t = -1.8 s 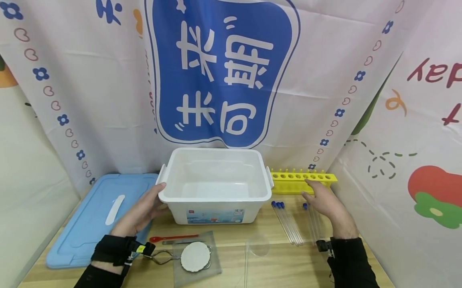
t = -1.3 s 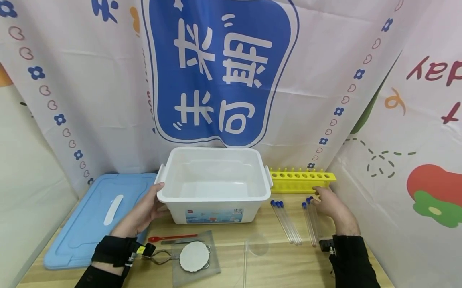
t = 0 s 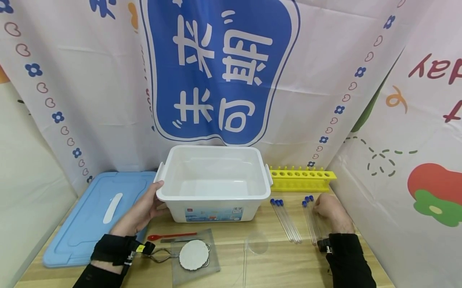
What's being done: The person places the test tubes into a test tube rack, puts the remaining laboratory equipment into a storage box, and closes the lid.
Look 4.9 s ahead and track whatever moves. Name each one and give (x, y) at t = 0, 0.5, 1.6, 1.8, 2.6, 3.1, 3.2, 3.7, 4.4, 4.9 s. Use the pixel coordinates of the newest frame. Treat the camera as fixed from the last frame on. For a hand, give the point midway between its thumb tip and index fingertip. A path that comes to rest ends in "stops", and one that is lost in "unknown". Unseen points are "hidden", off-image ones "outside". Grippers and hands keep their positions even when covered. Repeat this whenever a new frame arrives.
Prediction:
clear test tube with blue cap: (318, 218) (321, 213) (325, 186) (331, 179) (339, 164) (335, 164) (334, 164) (327, 168) (327, 173) (326, 174)
right hand: (309, 209) (309, 205) (326, 167) (333, 164) (341, 151) (335, 153) (333, 153) (325, 157) (327, 160) (326, 164)

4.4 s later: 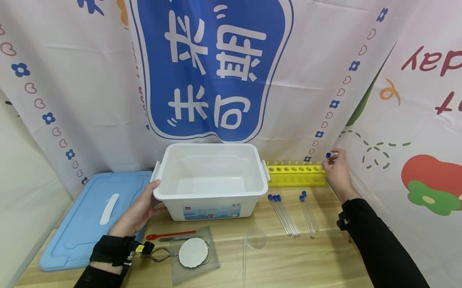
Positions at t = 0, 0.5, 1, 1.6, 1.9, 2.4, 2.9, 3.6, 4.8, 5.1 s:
clear test tube with blue cap: (310, 214) (310, 214) (310, 214) (310, 214) (311, 213) (314, 213) (315, 210) (317, 191) (321, 162) (320, 162)
right hand: (323, 155) (322, 158) (304, 173) (294, 187) (298, 191) (300, 194) (299, 192) (306, 171) (319, 149) (319, 148)

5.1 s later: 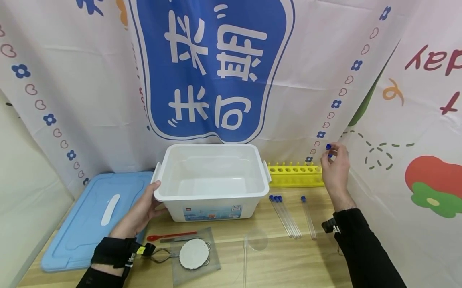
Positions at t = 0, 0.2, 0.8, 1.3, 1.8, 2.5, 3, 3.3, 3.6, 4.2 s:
right hand: (321, 149) (321, 148) (321, 152) (318, 155) (317, 157) (318, 158) (317, 159) (309, 164) (304, 169) (295, 186)

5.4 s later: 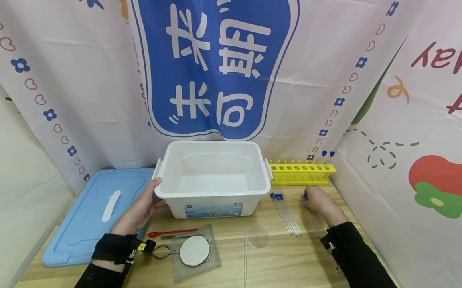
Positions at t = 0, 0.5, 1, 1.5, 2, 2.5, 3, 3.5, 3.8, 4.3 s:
clear test tube with blue cap: (313, 217) (314, 207) (312, 192) (312, 179) (313, 169) (315, 162) (315, 160) (311, 163) (308, 165) (306, 167)
right hand: (297, 200) (300, 188) (301, 174) (305, 162) (309, 154) (312, 146) (313, 146) (309, 150) (306, 153) (305, 154)

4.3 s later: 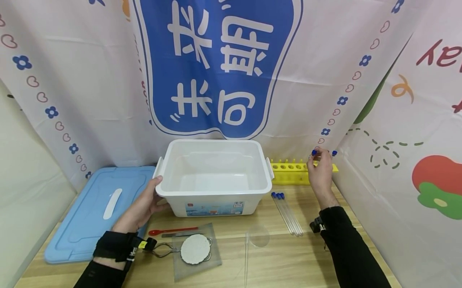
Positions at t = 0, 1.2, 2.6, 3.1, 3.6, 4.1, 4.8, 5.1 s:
clear test tube with blue cap: (293, 214) (293, 214) (292, 214) (296, 214) (298, 213) (298, 203) (295, 181) (294, 173)
right hand: (307, 153) (297, 157) (278, 193) (279, 196) (279, 196) (280, 184) (283, 161) (285, 155)

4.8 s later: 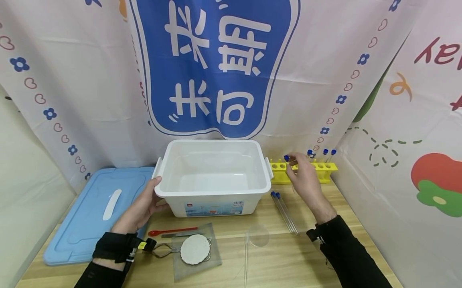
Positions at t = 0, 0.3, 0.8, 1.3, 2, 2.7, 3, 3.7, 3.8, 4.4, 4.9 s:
clear test tube with blue cap: (294, 181) (293, 172) (291, 158) (288, 156) (281, 161) (278, 166) stops
right hand: (282, 161) (284, 154) (289, 145) (287, 144) (278, 148) (273, 154) (274, 155) (275, 165) (274, 168) (269, 187) (273, 193)

